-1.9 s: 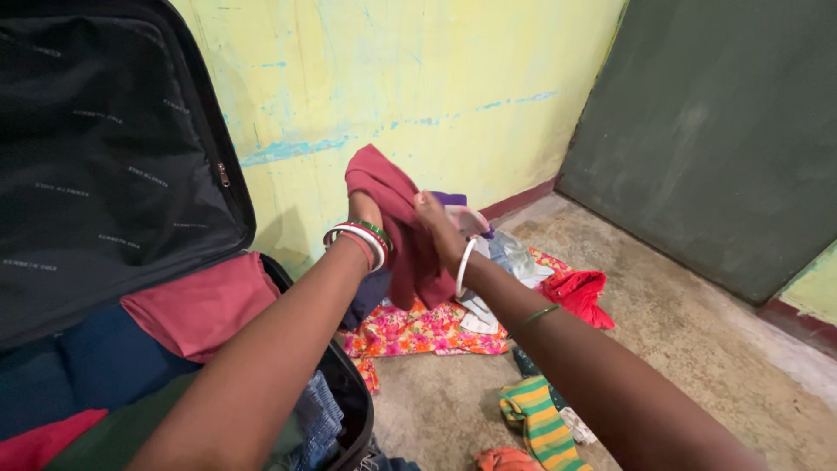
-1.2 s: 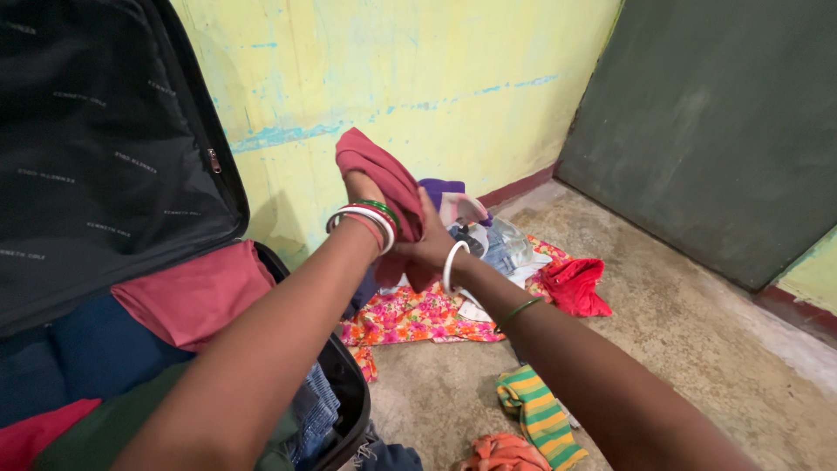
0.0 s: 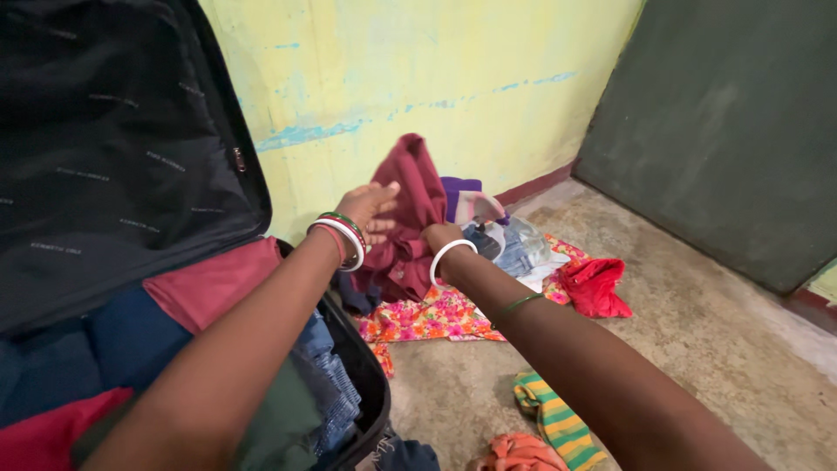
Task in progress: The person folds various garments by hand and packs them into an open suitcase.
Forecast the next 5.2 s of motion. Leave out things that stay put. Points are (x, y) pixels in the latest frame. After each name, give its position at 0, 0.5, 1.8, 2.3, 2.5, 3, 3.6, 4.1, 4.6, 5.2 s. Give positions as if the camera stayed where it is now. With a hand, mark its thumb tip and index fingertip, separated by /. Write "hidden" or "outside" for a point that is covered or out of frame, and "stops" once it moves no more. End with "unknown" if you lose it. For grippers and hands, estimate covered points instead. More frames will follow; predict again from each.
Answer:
dusty red garment: (405, 216) (408, 230) (328, 157) (165, 307) (148, 298) (154, 331) (200, 326) (182, 327) (198, 330) (203, 322)
left hand: (395, 186)/(377, 187) (382, 215)/(388, 219) (206, 163)/(256, 185) (73, 279)/(95, 310) (88, 272)/(69, 276) (82, 280)/(56, 255) (171, 304)/(147, 295) (119, 318)/(110, 311) (152, 300)/(129, 282) (203, 317)/(182, 281)
right hand: (426, 235)/(429, 228) (420, 225)/(417, 225) (310, 217)/(333, 176) (213, 344)/(161, 309) (198, 330)/(140, 296) (170, 292)/(164, 261) (182, 302)/(195, 263) (187, 281)/(204, 253) (202, 286)/(221, 253) (214, 284)/(223, 252)

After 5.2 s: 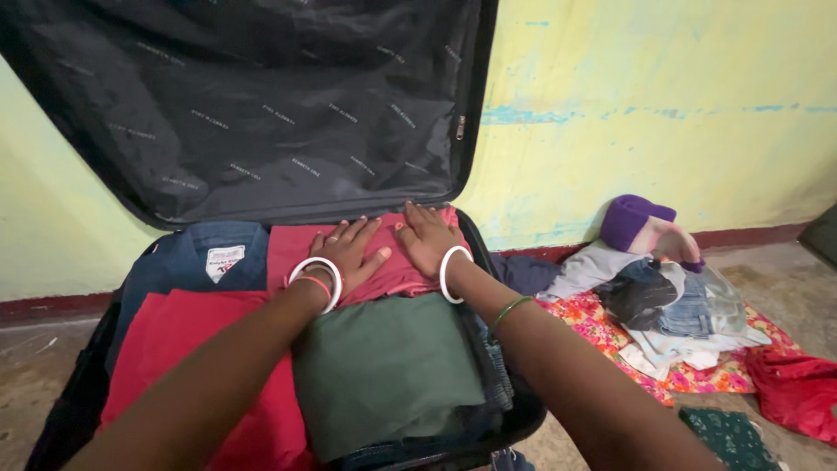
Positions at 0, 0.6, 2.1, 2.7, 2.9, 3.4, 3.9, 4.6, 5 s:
dusty red garment: (373, 259) (337, 258) stops
navy long-sleeved shirt: (523, 272) (523, 272) (534, 274) (526, 287) (532, 284) (574, 263) (652, 238) (662, 303) (639, 297)
left hand: (387, 255)/(375, 218) (514, 205)/(492, 195) (554, 246)/(534, 251) (544, 260)/(527, 259) (540, 261)/(529, 256) (585, 195)/(585, 217) (664, 210)/(668, 174) (658, 160)/(671, 149) (680, 152)/(687, 146)
right hand: (400, 230)/(409, 202) (514, 205)/(520, 182) (524, 270)/(531, 254) (532, 297)/(531, 291) (559, 282)/(555, 267) (622, 232)/(617, 224) (734, 192)/(701, 192) (748, 198)/(723, 195) (686, 221)/(681, 217)

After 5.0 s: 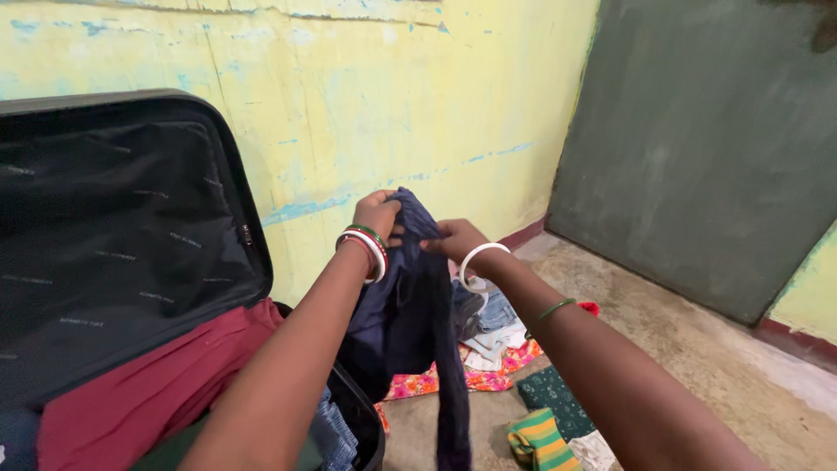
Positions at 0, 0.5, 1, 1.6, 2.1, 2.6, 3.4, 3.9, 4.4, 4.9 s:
navy long-sleeved shirt: (408, 307) (411, 316) (408, 325) (399, 294) (439, 297) (450, 283) (399, 308) (430, 307) (421, 307) (421, 301)
left hand: (399, 203)/(404, 197) (400, 200)/(405, 203) (390, 185)/(403, 193) (352, 172)/(362, 170) (406, 261)/(412, 264) (414, 210)/(409, 222) (400, 181)/(409, 193) (392, 278)/(381, 252) (334, 192)/(339, 209) (389, 168)/(426, 188)
right hand: (421, 245)/(423, 243) (446, 206)/(446, 214) (426, 296)/(443, 294) (425, 276)/(439, 280) (489, 186)/(479, 201) (486, 171)/(465, 179) (419, 254)/(402, 241) (455, 198)/(458, 211) (449, 235)/(452, 237) (446, 228)/(432, 227)

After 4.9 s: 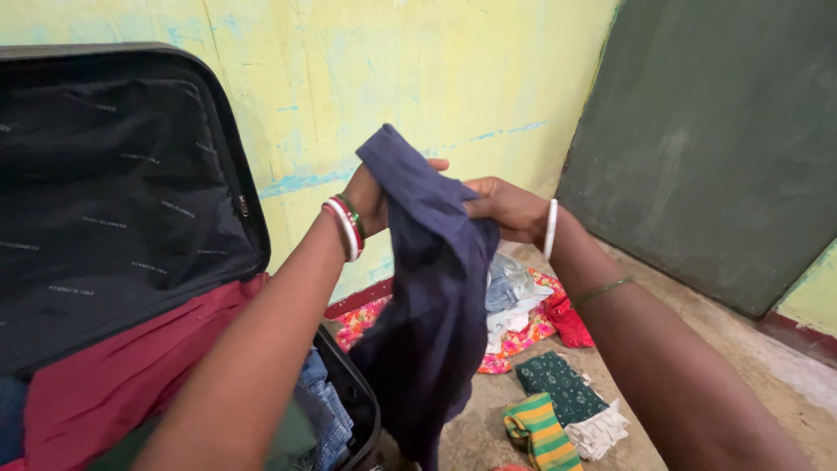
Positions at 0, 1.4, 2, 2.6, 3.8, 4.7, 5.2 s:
navy long-sleeved shirt: (429, 288) (436, 281) (404, 277) (374, 256) (364, 300) (408, 285) (416, 277)
left hand: (401, 143)/(439, 166) (405, 205)/(410, 200) (411, 190)/(411, 192) (324, 123)/(340, 165) (379, 195)/(382, 182) (415, 245)/(382, 222) (418, 249)/(417, 228)
right hand: (459, 211)/(443, 210) (467, 164)/(464, 174) (408, 178)/(405, 174) (359, 277)/(374, 221) (384, 211)/(362, 216) (418, 188)/(403, 196) (438, 179)/(412, 184)

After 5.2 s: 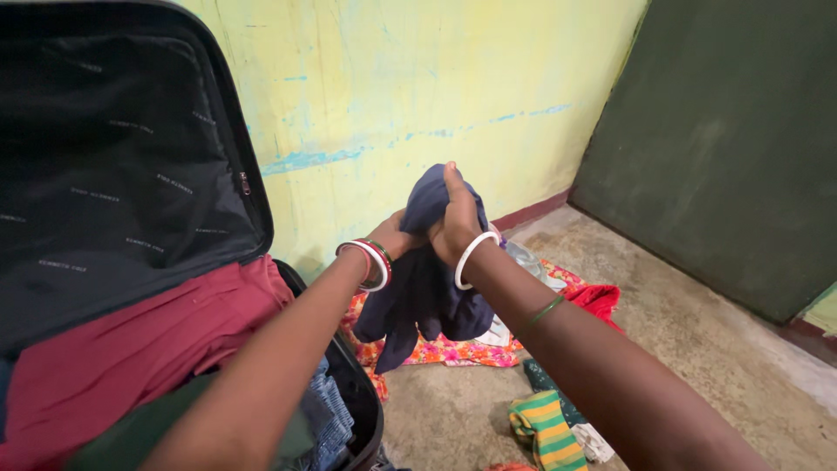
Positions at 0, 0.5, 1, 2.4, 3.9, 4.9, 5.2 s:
navy long-sleeved shirt: (425, 268) (412, 273) (401, 259) (435, 260) (422, 220) (398, 235) (388, 233)
left hand: (428, 238)/(428, 215) (395, 201)/(393, 200) (383, 192)/(385, 205) (441, 285)/(419, 210) (384, 197)/(390, 209) (370, 198)/(394, 198) (346, 192)/(377, 195)
right hand: (455, 165)/(427, 168) (419, 206)/(407, 212) (440, 210)/(453, 189) (424, 211)/(411, 221) (401, 203)/(394, 209) (415, 210)/(434, 190) (414, 199)/(429, 181)

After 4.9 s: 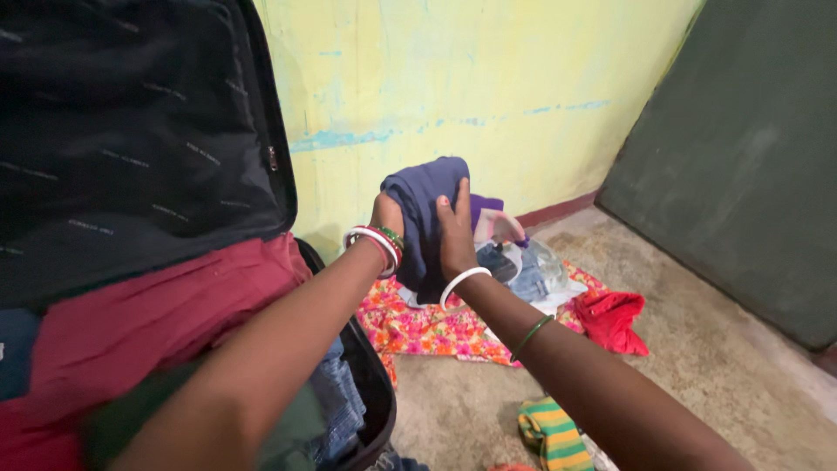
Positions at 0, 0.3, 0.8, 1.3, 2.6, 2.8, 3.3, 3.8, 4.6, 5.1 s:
navy long-sleeved shirt: (422, 222) (413, 220) (344, 214) (235, 235) (57, 347) (59, 354) (82, 363) (89, 360) (87, 356) (79, 367)
left hand: (396, 182)/(420, 183) (372, 174)/(404, 180) (285, 155)/(328, 157) (155, 180)/(205, 179) (2, 322)/outside (37, 306)/(27, 301) (66, 329)/(37, 317) (75, 322)/(51, 332) (73, 326)/(60, 307) (81, 334)/(75, 332)
right hand: (444, 198)/(463, 178) (445, 187)/(460, 168) (372, 180)/(351, 193) (246, 190)/(236, 210) (43, 294)/(47, 257) (48, 327)/(68, 282) (74, 329)/(98, 296) (76, 320)/(102, 313) (68, 318)/(104, 300) (68, 331)/(92, 300)

